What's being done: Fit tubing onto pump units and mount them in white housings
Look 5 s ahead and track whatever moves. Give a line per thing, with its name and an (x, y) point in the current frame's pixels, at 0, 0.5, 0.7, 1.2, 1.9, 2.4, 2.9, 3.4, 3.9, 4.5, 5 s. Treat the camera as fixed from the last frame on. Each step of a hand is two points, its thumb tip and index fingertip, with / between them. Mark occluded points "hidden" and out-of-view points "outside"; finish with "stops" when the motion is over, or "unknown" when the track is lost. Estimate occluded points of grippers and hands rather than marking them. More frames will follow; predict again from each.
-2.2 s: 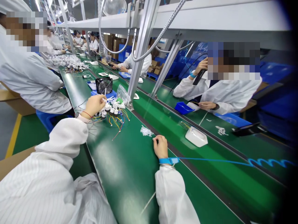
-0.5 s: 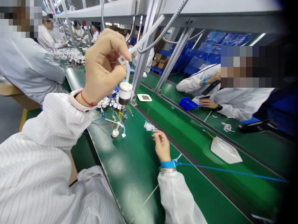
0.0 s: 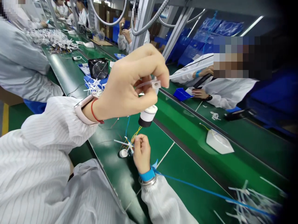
white and black pump unit with tubing and wires: (148, 116) (128, 136) (130, 133) (135, 141) (144, 152) (144, 152) (144, 152) (144, 152) (149, 156) (148, 150) (136, 140)
white and black pump unit with tubing and wires: (124, 153) (164, 159) (160, 152) hidden hidden hidden hidden (153, 161) (159, 155) (158, 150) (157, 150)
left hand: (149, 85)/(163, 86) (118, 128)/(119, 130) (116, 128)/(117, 129) (151, 152)/(155, 147) (156, 140)/(155, 141) (148, 143)/(146, 142) (147, 141)/(148, 143) (148, 139)/(144, 141) (158, 160)/(157, 154) (156, 155)/(156, 155) (154, 166)/(156, 170)
right hand: (137, 137)/(135, 140) (187, 138)/(186, 138) (172, 133)/(172, 133) (162, 134)/(162, 134) (161, 138)/(162, 137) (159, 136)/(158, 137) (157, 138)/(157, 138) (165, 149)/(165, 151) (174, 139)/(174, 140) (188, 136)/(185, 139) (186, 135)/(183, 140)

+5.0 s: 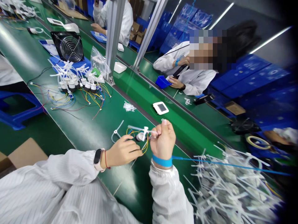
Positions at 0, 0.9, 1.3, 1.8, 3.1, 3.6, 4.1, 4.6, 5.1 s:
white and black pump unit with tubing and wires: (121, 129) (104, 117) stops
white and black pump unit with tubing and wires: (141, 136) (177, 155) (152, 153) (146, 164) (148, 144) stops
left hand: (139, 152)/(140, 154) (112, 101)/(109, 89) (167, 153)/(160, 151) (148, 147)/(150, 153) (150, 133)/(149, 133) (151, 133)/(152, 133) (150, 133)/(151, 133) (148, 133)/(147, 134) (148, 133)/(148, 134)
right hand: (167, 119)/(164, 124) (221, 128)/(217, 136) (183, 130)/(180, 133) (184, 130)/(181, 131) (151, 131)/(150, 133) stops

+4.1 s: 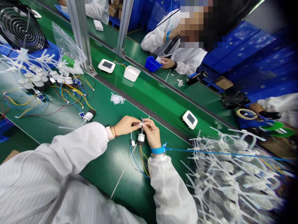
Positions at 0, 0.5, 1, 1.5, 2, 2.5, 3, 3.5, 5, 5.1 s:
right hand: (143, 124)/(142, 125) (143, 126)/(141, 126) (143, 125)/(142, 126) (142, 125)/(142, 124) (145, 124)/(143, 125) (152, 121)/(149, 120) (151, 121)/(146, 122) (160, 121)/(149, 120) (146, 128)/(142, 124) (146, 128)/(142, 124)

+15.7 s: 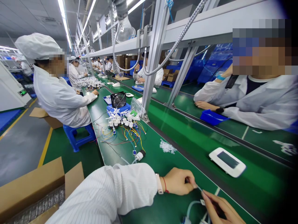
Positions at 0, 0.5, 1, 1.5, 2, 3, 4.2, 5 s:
white and black pump unit with tubing and wires: (204, 221) (203, 221) outside outside outside outside stops
left hand: (195, 187)/(193, 186) (193, 185)/(193, 186) (202, 190)/(201, 186) (199, 188)/(201, 189) (201, 192)/(203, 190) (199, 191)/(200, 191) (202, 193)/(203, 191) (203, 193)/(203, 190)

